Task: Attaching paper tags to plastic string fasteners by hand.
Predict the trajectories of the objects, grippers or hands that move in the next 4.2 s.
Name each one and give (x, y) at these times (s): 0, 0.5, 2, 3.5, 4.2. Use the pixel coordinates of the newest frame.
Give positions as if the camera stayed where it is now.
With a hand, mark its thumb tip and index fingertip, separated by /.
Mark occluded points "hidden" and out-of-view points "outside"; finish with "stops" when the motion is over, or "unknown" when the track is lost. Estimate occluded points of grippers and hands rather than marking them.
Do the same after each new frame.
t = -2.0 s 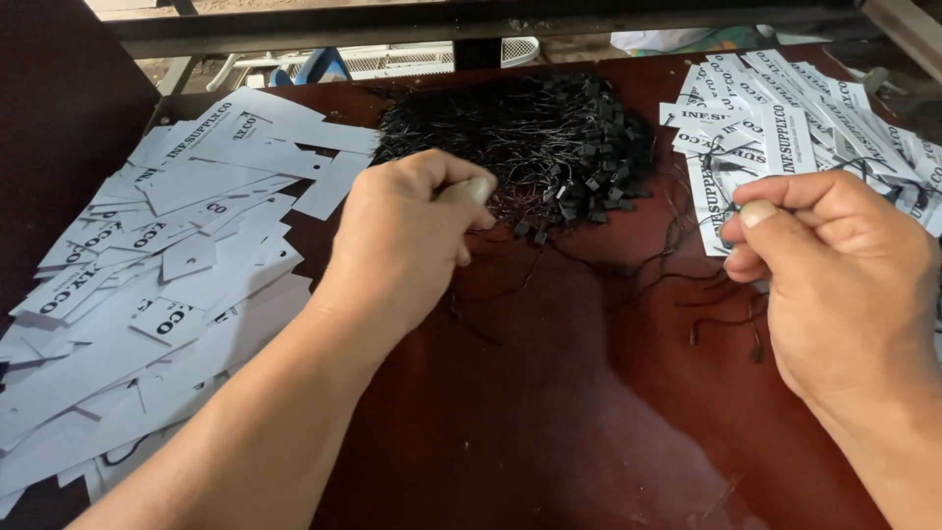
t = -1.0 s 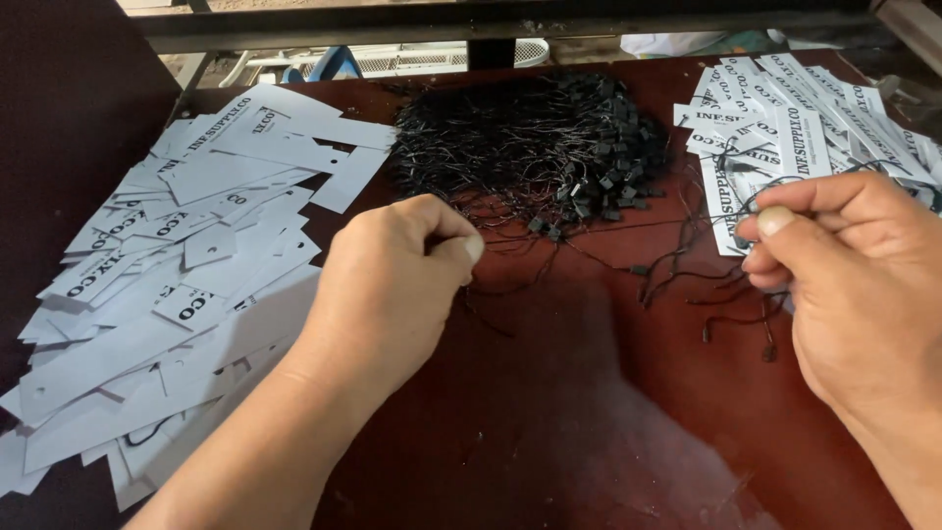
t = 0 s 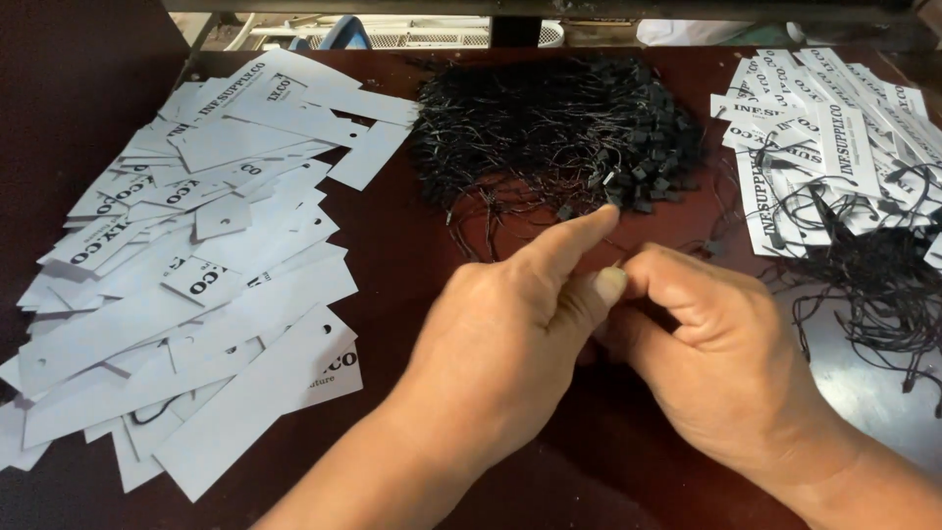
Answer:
black string fastener: (615, 294) (608, 303) (621, 295) (641, 264) (640, 268)
white printed paper tag: hidden hidden (293, 165) (607, 320) (615, 304)
left hand: (610, 273)/(600, 210) (299, 219)/(248, 198) (221, 195)/(220, 205) (598, 345)/(636, 268) (635, 318)/(640, 261)
right hand: (604, 309)/(604, 332) (604, 297)/(606, 309) (613, 287)/(615, 297) (646, 247)/(650, 269) (634, 261)/(635, 279)

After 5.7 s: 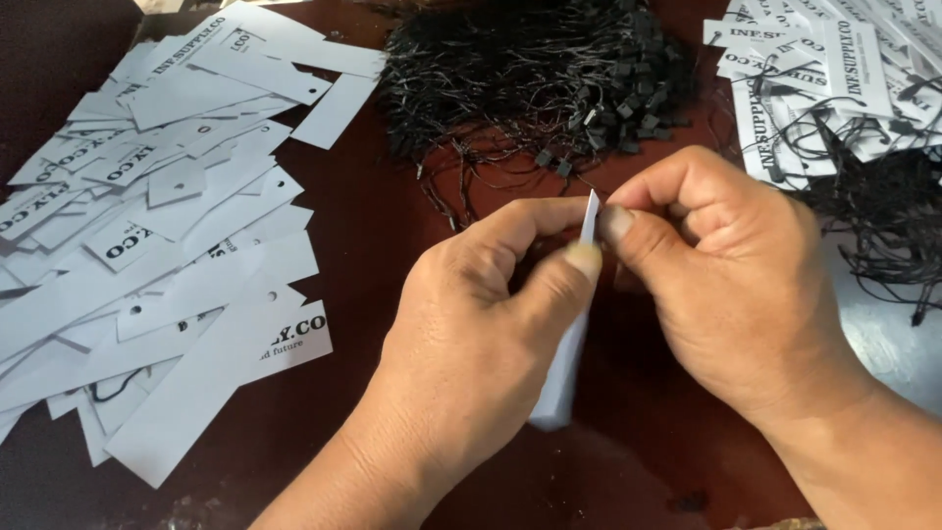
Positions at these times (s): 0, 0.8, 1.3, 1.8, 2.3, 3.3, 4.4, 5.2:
black string fastener: (612, 228) (582, 232) (614, 256) (719, 236) (733, 229) (727, 232) (929, 187) hidden
white printed paper tag: (570, 321) (595, 338) (734, 133) outside outside outside outside (855, 29)
left hand: (582, 244)/(611, 228) (535, 211)/(525, 228) (548, 229)/(547, 249) (606, 291)/(594, 310) (617, 286)/(605, 286) (626, 272)/(604, 287) (726, 346)/(681, 388) (563, 195)/(556, 211)
right hand: (608, 214)/(609, 229) (566, 291)/(540, 256) (694, 192)/(680, 257) outside (940, 115)/(928, 85) (915, 143)/outside outside (686, 176)/(667, 143)

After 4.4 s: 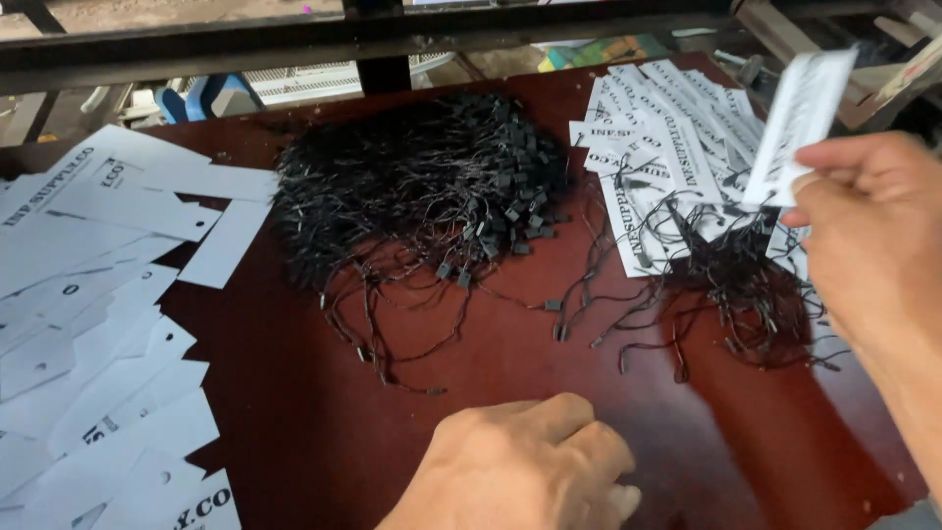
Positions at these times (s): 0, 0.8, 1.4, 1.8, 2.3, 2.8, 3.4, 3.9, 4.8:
white printed paper tag: (799, 127) (675, 152) stops
black string fastener: hidden hidden hidden (481, 294) (481, 290) (520, 273) (539, 215) (592, 211) (526, 353)
left hand: (615, 458)/(586, 505) (457, 328)/(454, 340) (428, 305)/(405, 344) (453, 331)/(429, 366) (444, 319)/(436, 349) (475, 314)/(475, 317) (494, 230)/(505, 231) (439, 214)/(457, 223) (523, 340)/(525, 310)
right hand: (805, 180)/(797, 160) (567, 282)/(548, 251) (513, 300)/(478, 258) (511, 307)/(485, 278) (513, 303)/(507, 289) (562, 259)/(552, 260) (573, 217)/(563, 203) (728, 211)/(728, 188) (511, 376)/(505, 388)

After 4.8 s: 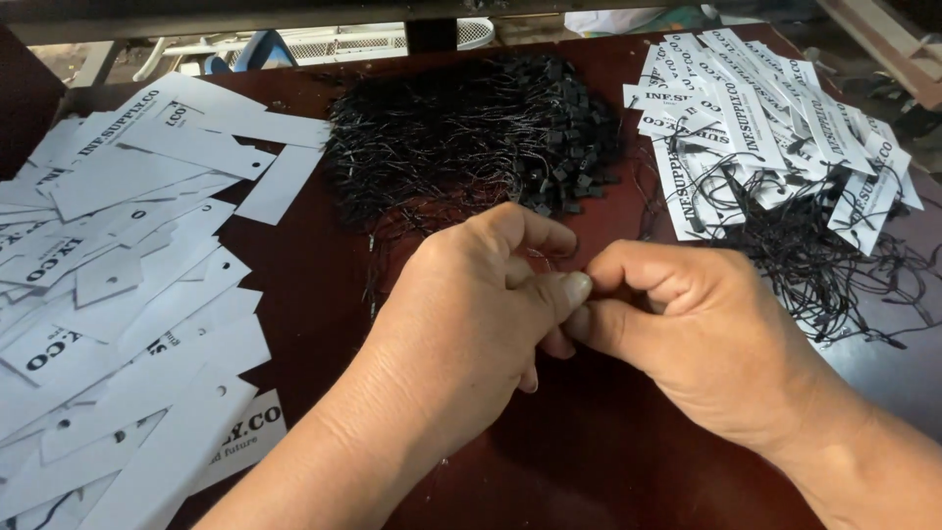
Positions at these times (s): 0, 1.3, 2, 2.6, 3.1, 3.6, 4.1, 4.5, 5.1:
black string fastener: (580, 294) (572, 302) (572, 300) (577, 295) (579, 295) (579, 296) (591, 286) (588, 289) (603, 283)
white printed paper tag: hidden hidden hidden (225, 200) (156, 218) (244, 248) (597, 407) (603, 412) (625, 430)
white paper tag with punched hole: (199, 147) hidden (258, 154) (261, 183) (257, 212) stops
left hand: (581, 276)/(580, 253) (258, 134)/(186, 75) (277, 149)/(223, 136) (252, 217)/(207, 182) (160, 199)/(160, 200) (264, 246)/(270, 242) (572, 382)/(595, 299) (576, 356)/(582, 268) (606, 325)/(630, 299)
right hand: (562, 319)/(555, 329) (575, 301)/(580, 318) (574, 299)/(578, 315) (582, 298)/(580, 311) (584, 296)/(584, 310) (585, 296)/(583, 307) (598, 285)/(597, 297) (601, 289)/(598, 305) (614, 281)/(608, 296)

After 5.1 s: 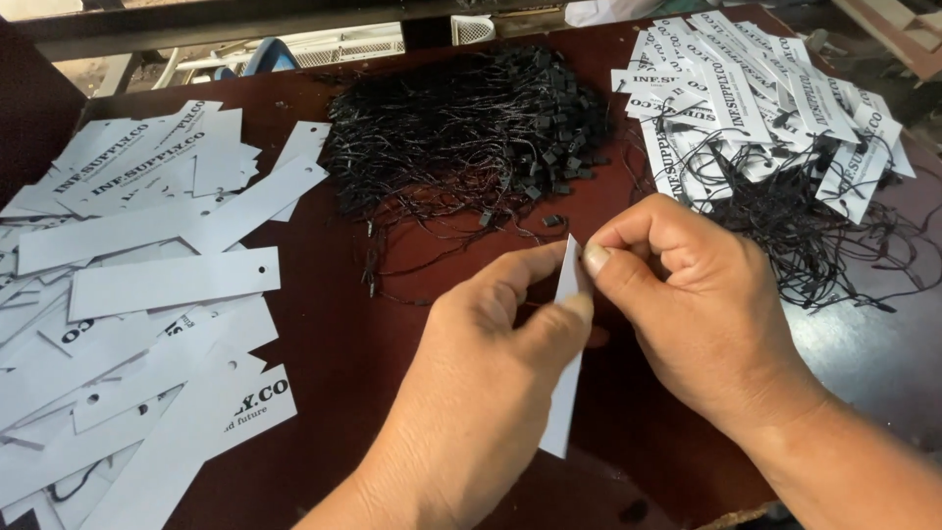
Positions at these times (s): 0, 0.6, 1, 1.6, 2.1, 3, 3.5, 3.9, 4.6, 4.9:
black string fastener: (589, 259) (590, 252) (593, 257) (564, 286) (629, 220) (709, 227) hidden hidden hidden hidden
white printed paper tag: (567, 350) (627, 348) (631, 363) (659, 205) (813, 102) (852, 51) (783, 81) stops
black string fastener: hidden hidden hidden hidden hidden hidden hidden (532, 172) (537, 181) (554, 187)
left hand: (583, 290)/(610, 269) (565, 245)/(567, 273) (561, 254)/(546, 268) (533, 242)/(523, 267) (558, 278)/(555, 288) (605, 311)/(582, 322) (523, 234)/(522, 258) (526, 241)/(516, 268) (511, 254)/(511, 148) (519, 218)/(529, 204)
right hand: (599, 257)/(594, 271) (588, 261)/(581, 286) (595, 272)/(573, 285) (579, 286)/(564, 293) (761, 144)/(739, 143) (879, 56)/(888, 53) (595, 174)/(574, 155) (549, 185)/(525, 153) (573, 195)/(553, 175) (579, 207)/(579, 183)

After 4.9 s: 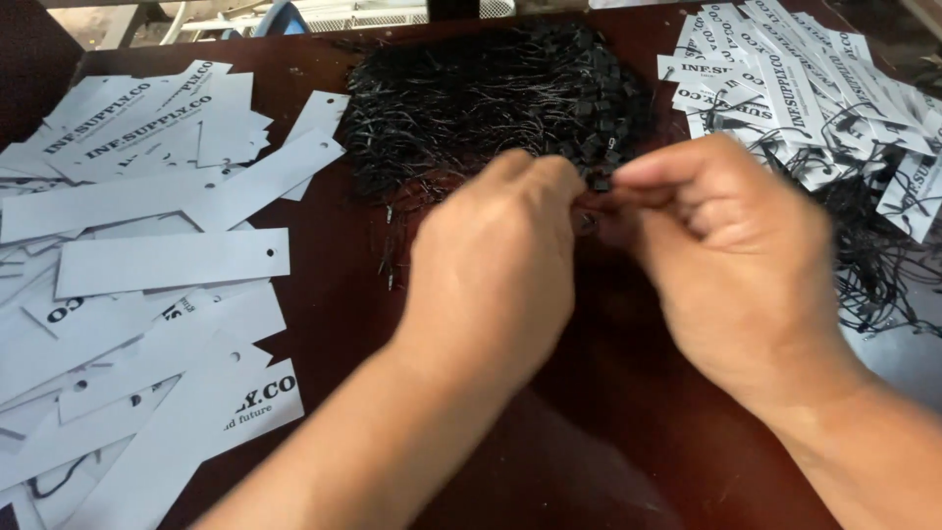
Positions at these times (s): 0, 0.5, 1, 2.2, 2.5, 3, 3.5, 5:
black string fastener: (598, 183) (628, 169) (544, 197) (564, 225) (562, 227) (565, 235) stops
white printed paper tag: (174, 262) (174, 262) (174, 262) (186, 255) (181, 218) (188, 168) hidden (572, 340)
left hand: (556, 215)/(567, 200) (437, 169)/(458, 181) (532, 201)/(540, 164) (221, 272)/(187, 220) (218, 238)/(172, 212) (145, 197)/(166, 179) (169, 177)/(103, 204) (540, 250)/(560, 228)
right hand: (623, 207)/(627, 181) (806, 168)/(806, 130) (565, 232)/(541, 187) (568, 224)/(569, 246) (569, 225)/(570, 247) (569, 233)/(572, 251) (565, 230)/(570, 250) (557, 235)/(560, 252)

